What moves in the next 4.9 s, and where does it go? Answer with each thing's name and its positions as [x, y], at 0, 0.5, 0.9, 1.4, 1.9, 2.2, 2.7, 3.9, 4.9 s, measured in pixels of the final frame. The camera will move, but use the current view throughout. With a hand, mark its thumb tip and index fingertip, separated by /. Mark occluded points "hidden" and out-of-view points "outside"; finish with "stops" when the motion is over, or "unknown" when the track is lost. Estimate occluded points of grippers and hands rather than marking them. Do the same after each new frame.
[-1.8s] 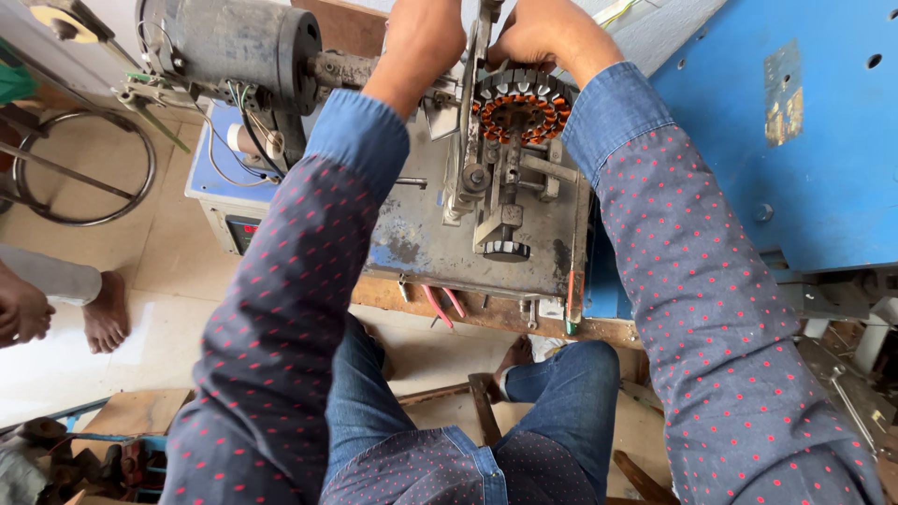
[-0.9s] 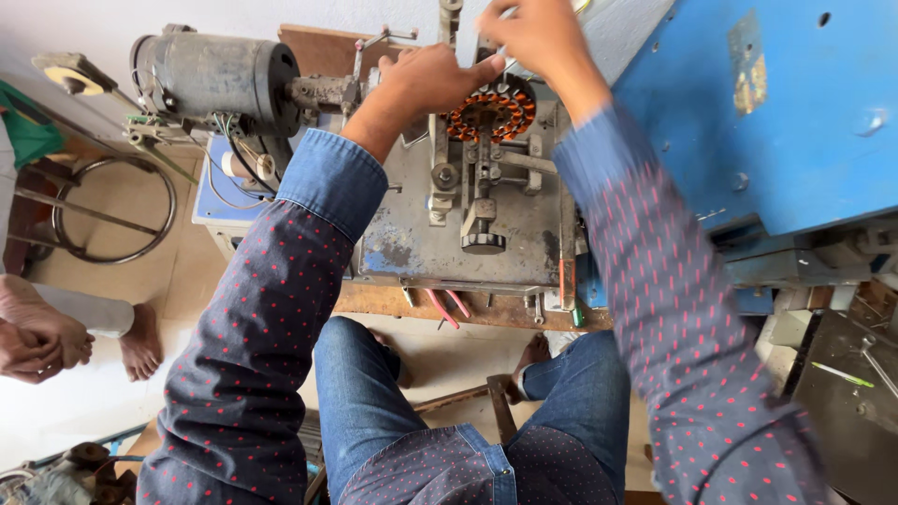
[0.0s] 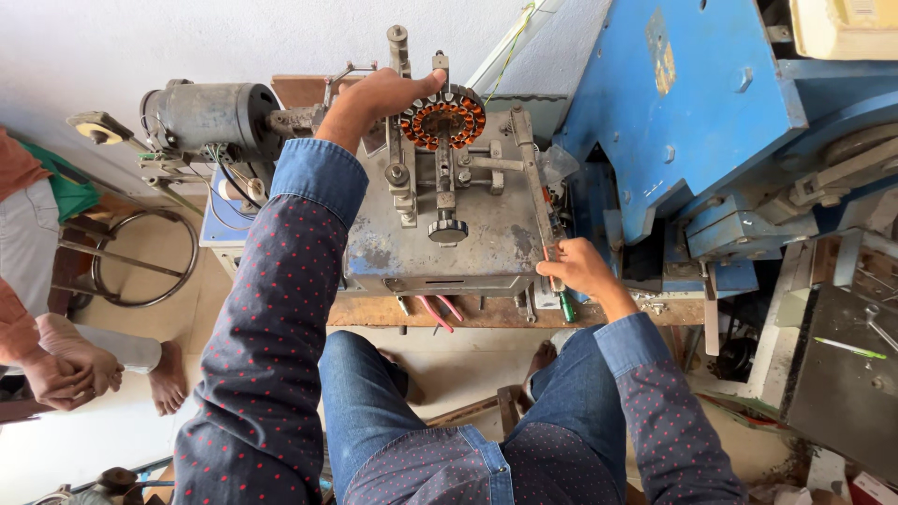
left hand: [442, 80]/[395, 91] [447, 80]/[401, 93] [442, 79]/[411, 95] stops
right hand: [539, 268]/[544, 270] [553, 269]/[545, 250] [555, 268]/[545, 249] [552, 267]/[546, 246] [548, 268]/[544, 246] [546, 268]/[545, 249] [481, 257]/[475, 245] [500, 246]/[511, 248] [537, 258]/[546, 268]

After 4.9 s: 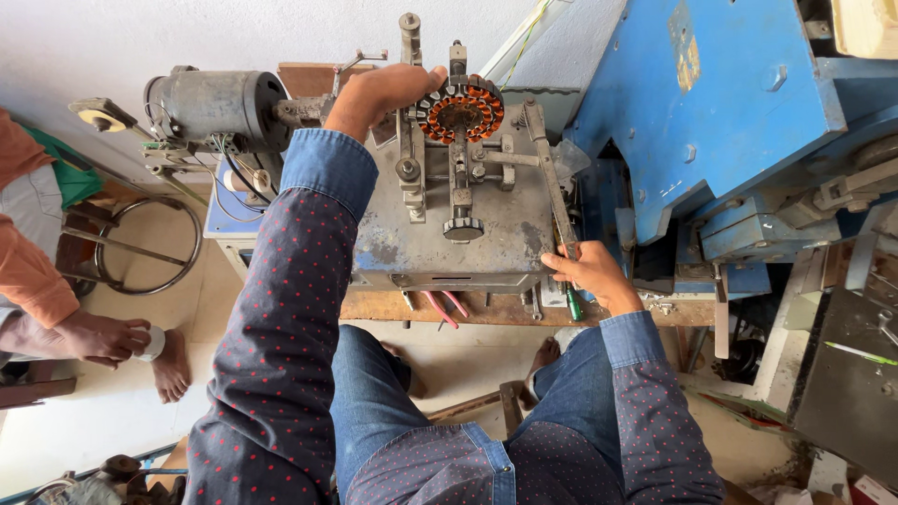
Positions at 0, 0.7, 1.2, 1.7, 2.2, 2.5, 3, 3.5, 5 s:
long metal lever with reddish handle: [554, 189] [553, 190] [554, 195] [554, 195] [554, 190] [556, 190] [553, 189] [551, 190] [533, 177]
left hand: [442, 71]/[424, 86] [442, 71]/[422, 86] [442, 71]/[422, 85] [442, 71]/[421, 84] [443, 73]/[419, 88] [444, 73]/[420, 87] [438, 72]/[415, 86] [436, 70]/[409, 82] [440, 45]/[417, 67]
right hand: [546, 256]/[556, 267] [546, 255]/[555, 266] [474, 239]/[462, 238] [491, 223]/[442, 229] [544, 250]/[561, 246] [553, 259]/[553, 261] [547, 259]/[552, 266] [541, 261]/[554, 270] [496, 87]/[448, 105]

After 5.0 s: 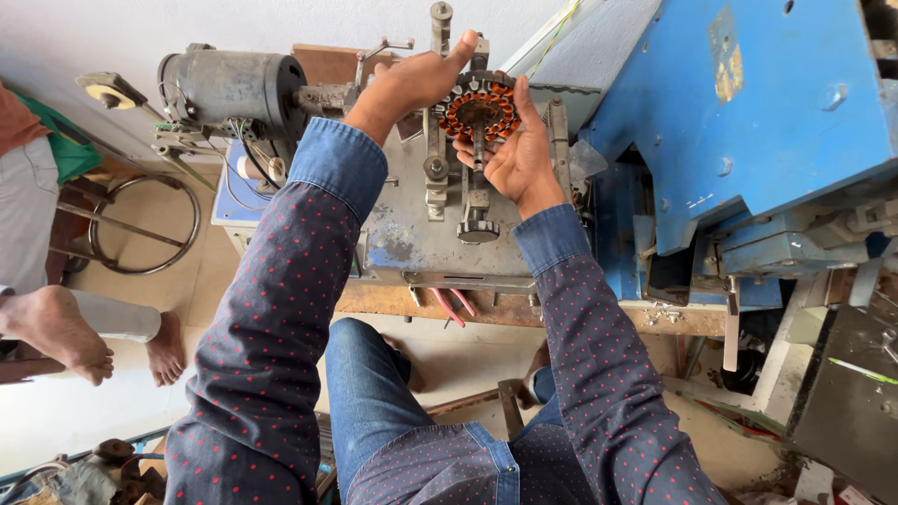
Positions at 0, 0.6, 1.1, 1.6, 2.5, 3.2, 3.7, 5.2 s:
left hand: [472, 39]/[442, 60] [477, 49]/[446, 78] [475, 50]/[443, 79] [474, 55]/[441, 87] [461, 72]/[437, 81] [459, 50]/[434, 69] [358, 14]/[347, 21] unknown
right hand: [530, 87]/[474, 101] [520, 88]/[472, 97] [548, 107]/[473, 109] [538, 109]/[466, 101] [532, 115]/[456, 108] [533, 117]/[458, 105] [528, 121]/[455, 107] [539, 125]/[471, 104]

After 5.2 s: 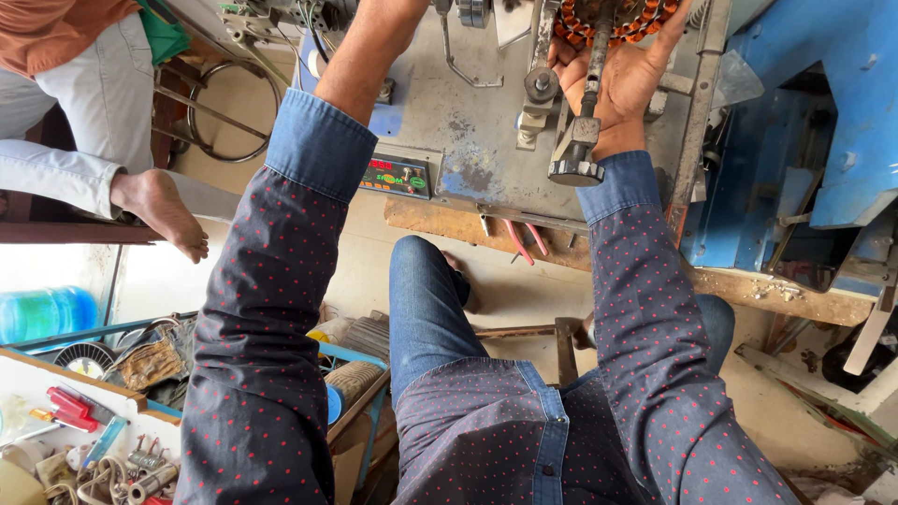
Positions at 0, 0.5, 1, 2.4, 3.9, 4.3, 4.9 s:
round stator with copper windings: [617, 14] [616, 16] [611, 3] [596, 10] hidden hidden outside
right hand: [690, 27]/outside [690, 28]/outside [690, 3]/outside outside unknown

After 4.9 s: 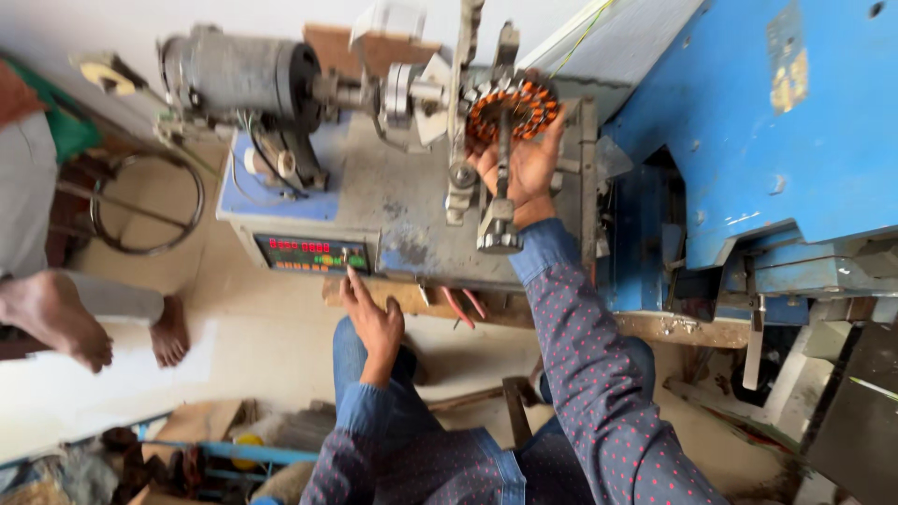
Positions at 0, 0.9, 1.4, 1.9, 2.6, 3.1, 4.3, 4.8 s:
round stator with copper windings: [514, 109] [507, 106] [505, 104] [510, 105] [483, 118] [513, 110] [518, 120] [517, 118]
left hand: [390, 294]/[346, 262] [463, 244]/[452, 253] [464, 246]/[452, 251] [464, 251]/[454, 246] [469, 243]/[454, 240] [466, 249]/[455, 251] stops
right hand: [567, 111]/[495, 92] [564, 116]/[492, 91] [565, 115]/[488, 91] [570, 102]/[500, 95] [539, 92]/[464, 84] [572, 115]/[503, 84] [571, 122]/[503, 98] [570, 125]/[502, 94]

